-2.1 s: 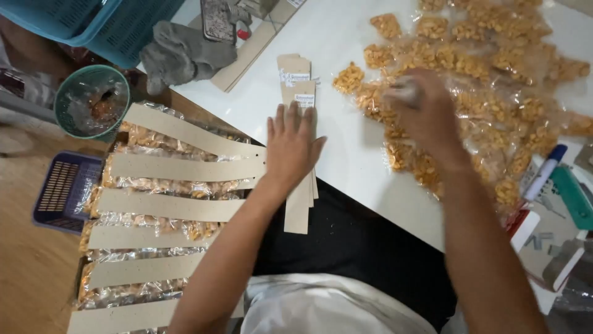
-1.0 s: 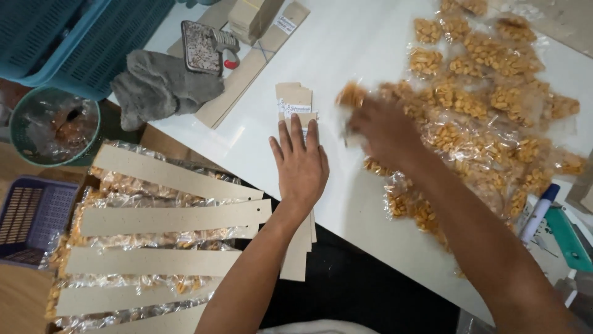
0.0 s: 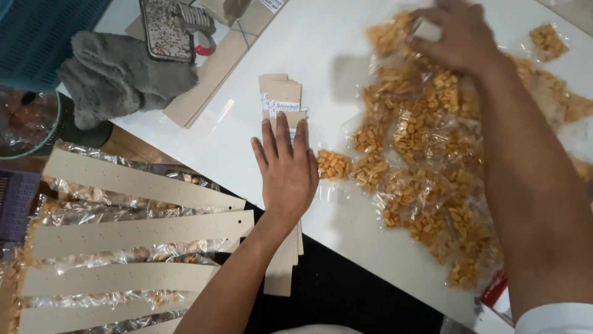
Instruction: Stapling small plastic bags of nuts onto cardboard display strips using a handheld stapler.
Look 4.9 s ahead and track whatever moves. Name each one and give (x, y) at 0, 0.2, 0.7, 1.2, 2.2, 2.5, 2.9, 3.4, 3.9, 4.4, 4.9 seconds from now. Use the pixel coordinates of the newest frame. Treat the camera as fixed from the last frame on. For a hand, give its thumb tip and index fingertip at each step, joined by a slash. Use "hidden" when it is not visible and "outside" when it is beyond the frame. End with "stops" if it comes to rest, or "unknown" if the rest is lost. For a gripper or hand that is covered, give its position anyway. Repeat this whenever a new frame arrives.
beige handheld stapler: (428, 31) (405, 64) (368, 105) (319, 229) (412, 274) (397, 279) (441, 267) (442, 262) (412, 240) (411, 190) (379, 204)
labeled cardboard display strip: (284, 204) (284, 204) (284, 204) (285, 202) (312, 149) (381, 141) (370, 145) (358, 143) (370, 138) (277, 115) (335, 128)
small plastic bag of nuts: (334, 165) (334, 165) (334, 165) (334, 165) (387, 235) (343, 262) (348, 255) (344, 251) (327, 230) (314, 214) hidden
left hand: (309, 152)/(301, 122) (309, 154)/(300, 123) (307, 156)/(299, 126) (308, 187)/(309, 162) (287, 257)/(284, 238) (348, 263)/(362, 250) (359, 267)/(369, 250) (352, 264)/(362, 252) (353, 265)/(335, 259) (309, 214)/(317, 207) (339, 239)/(347, 240)
right hand: (406, 40)/(411, 10) (392, 77)/(390, 53) (370, 123)/(375, 107) (333, 229)/(325, 207) (401, 266)/(414, 267) (371, 274)/(383, 268) (393, 262)/(414, 241) (389, 258)/(415, 238) (435, 229)/(385, 222) (415, 200)/(416, 181) (347, 213)/(369, 199)

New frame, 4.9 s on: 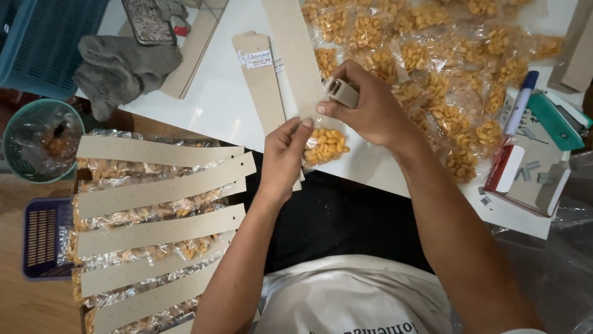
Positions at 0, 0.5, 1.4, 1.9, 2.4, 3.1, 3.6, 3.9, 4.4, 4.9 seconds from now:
beige handheld stapler: (342, 92) (328, 81) (331, 91) (328, 76) (362, 114) (333, 65) (367, 78) (396, 67) (335, 82) (318, 59)
labeled cardboard display strip: (294, 46) (298, 38) (283, 53) (295, 46) (253, 70) (288, 65) (283, 67) (279, 69) (295, 70) (294, 59)
small plastic bag of nuts: hidden hidden (312, 137) (315, 142) (299, 139) hidden hidden hidden hidden hidden
left hand: (310, 122)/(322, 129) (311, 136)/(317, 126) (291, 113)/(312, 120) (314, 128)/(323, 143) (276, 118)/(283, 113) (300, 117)/(301, 143) (303, 119)/(301, 140) (293, 113)/(302, 116) (299, 107)/(311, 129) (305, 120)/(311, 108)
right hand: (317, 107)/(334, 92) (325, 52)/(325, 97) (316, 110)/(323, 100) (318, 54)/(306, 88) (342, 113)/(355, 115) (328, 46)/(313, 82) (348, 78)/(364, 63) (380, 69)/(389, 62) (314, 99)/(325, 89) (312, 30)/(288, 63)

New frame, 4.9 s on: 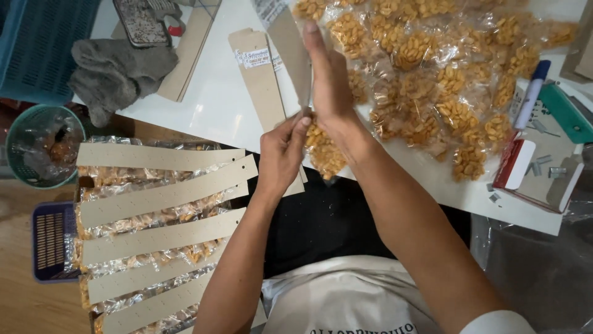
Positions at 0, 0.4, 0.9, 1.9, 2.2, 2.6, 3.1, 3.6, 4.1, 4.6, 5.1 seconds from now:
beige handheld stapler: (320, 60) (360, 33) (315, 62) (332, 58) (311, 60) (315, 48) (348, 79) (459, 70) (327, 30) (373, 35) (391, 35)
labeled cardboard display strip: (295, 60) (258, 73) (277, 69) (263, 76) (274, 73) (309, 63) (313, 70) (388, 81) (299, 63) (331, 66) (342, 68)
small plastic bag of nuts: (318, 136) (297, 121) hidden hidden hidden hidden hidden hidden hidden hidden hidden
small plastic bag of nuts: hidden hidden hidden (324, 89) (305, 114) (318, 124) (334, 137) (389, 155) (327, 115) (355, 125) (359, 135)
left hand: (308, 123)/(314, 109) (273, 106)/(268, 104) (283, 101)/(297, 121) (272, 102)/(270, 95) (284, 96)/(302, 104) (307, 112)/(322, 98) (314, 106)/(325, 120) (376, 132)/(387, 130) (306, 96)/(314, 105) (332, 102)/(346, 106) (339, 108)/(356, 114)
right hand: (313, 31)/(289, 65) (342, 39)/(351, 25) (297, 76)/(304, 74) (305, 65)/(323, 86) (292, 81)/(308, 78) (318, 4)/(295, 48) (329, 107)/(365, 45) (573, 74)/(543, 51) (547, 134)/(557, 114) (408, 89)/(416, 74) (365, 93)/(367, 89)

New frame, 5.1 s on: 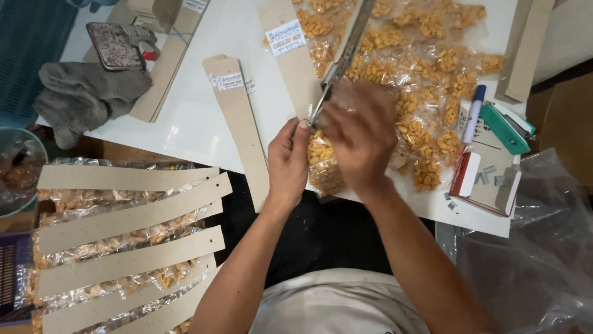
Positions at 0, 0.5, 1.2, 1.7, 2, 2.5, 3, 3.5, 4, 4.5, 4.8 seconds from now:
beige handheld stapler: (341, 60) (333, 65) (354, 78) (351, 94) (374, 93) (333, 74) (338, 72) (374, 177) (337, 193) (327, 129) (369, 76)
labeled cardboard display strip: (302, 88) (288, 80) (310, 85) (296, 98) (278, 100) (305, 95) (322, 101) (286, 110) (286, 106) (285, 106) (291, 104)
small plastic bag of nuts: (321, 148) (311, 134) (322, 136) (313, 138) (299, 134) hidden hidden hidden hidden hidden hidden
small plastic bag of nuts: hidden hidden hidden hidden hidden (315, 123) (325, 141) (291, 114) stops
left hand: (301, 124)/(317, 130) (290, 112)/(297, 134) (305, 115)/(309, 135) (294, 123)/(304, 121) (274, 117)/(274, 111) (302, 111)/(315, 124) (321, 127)/(328, 115) (274, 105)/(274, 96) (275, 103)/(269, 96) (276, 100)/(267, 91) (274, 93)/(271, 93)
right hand: (323, 110)/(324, 106) (362, 52)/(377, 53) (357, 43)/(330, 60) (330, 95)/(354, 94) (357, 101)/(372, 90) (310, 90)/(327, 74) (337, 35)/(324, 77) (370, 177)/(361, 168) (346, 201)/(332, 169) (334, 132)/(327, 115) (359, 84)/(371, 63)

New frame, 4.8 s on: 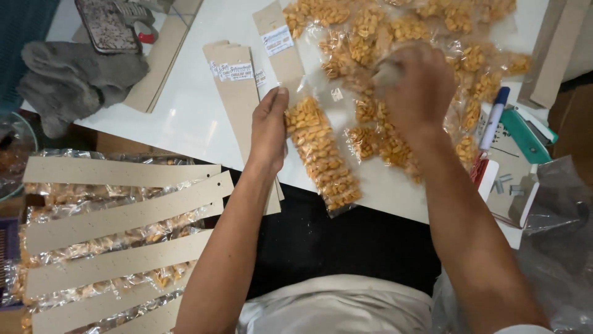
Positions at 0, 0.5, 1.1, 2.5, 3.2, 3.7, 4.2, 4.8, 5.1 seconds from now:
beige handheld stapler: (387, 74) (348, 57) (352, 46) (380, 40) hidden hidden (334, 162) (341, 130) (348, 117)
labeled cardboard display strip: (300, 102) (321, 97) (325, 113) (336, 132) outside (83, 273) (142, 270) stops
labeled cardboard display strip: (245, 121) (245, 121) (245, 121) (245, 121) (245, 121) (245, 121) (261, 112) (285, 126) (277, 85)
small plastic bag of nuts: hidden hidden hidden hidden hidden hidden (361, 130) (341, 147) (341, 147)
left hand: (284, 91)/(279, 88) (306, 89)/(325, 97) (312, 106)/(323, 123) (321, 124)/(334, 115) outside (197, 202)/(177, 215) (290, 167)/(259, 135) (287, 177)/(266, 167) (281, 151)/(271, 143)
right hand: (375, 83)/(391, 60) (323, 76)/(336, 63) (329, 44)/(333, 75) (344, 45)/(338, 52) unknown

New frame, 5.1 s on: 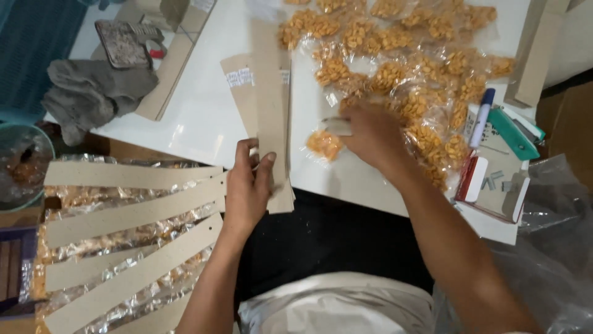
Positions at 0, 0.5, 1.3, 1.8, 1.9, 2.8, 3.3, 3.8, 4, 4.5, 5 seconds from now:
beige handheld stapler: (337, 126) (359, 130) (378, 88) (378, 105) (378, 107) (370, 142) (345, 103) (340, 81) (360, 79) (339, 104) (341, 87)
labeled cardboard display strip: (269, 97) (313, 69) (313, 57) (263, 65) (257, 64) (276, 78) (306, 68) (302, 64) (254, 68) (301, 72) (325, 65)
small plastic bag of nuts: (324, 144) (327, 160) (337, 147) (313, 150) (312, 146) (306, 157) hidden hidden hidden hidden hidden
small plastic bag of nuts: hidden hidden hidden hidden hidden (350, 180) (324, 150) (324, 150) (306, 146) hidden hidden
small plastic bag of nuts: hidden hidden hidden hidden hidden hidden hidden hidden hidden (314, 146) (327, 152)
left hand: (272, 157)/(264, 150) (317, 136)/(336, 137) (320, 137)/(327, 133) (296, 148)/(298, 142) (293, 139)/(297, 136) (295, 137)/(304, 135) (313, 135)/(321, 147) (310, 143)/(317, 144) (289, 133)/(280, 127) (293, 125)/(312, 131) (321, 144)/(329, 138)
right hand: (342, 139)/(346, 118) (342, 142)/(344, 120) (374, 72)/(348, 85) (358, 118)/(375, 98) (364, 121)/(379, 105) (342, 148)/(344, 138) (322, 110)/(341, 108) (329, 85)/(332, 96) (362, 92)/(357, 78) (323, 116)/(329, 105) (344, 63)/(330, 103)

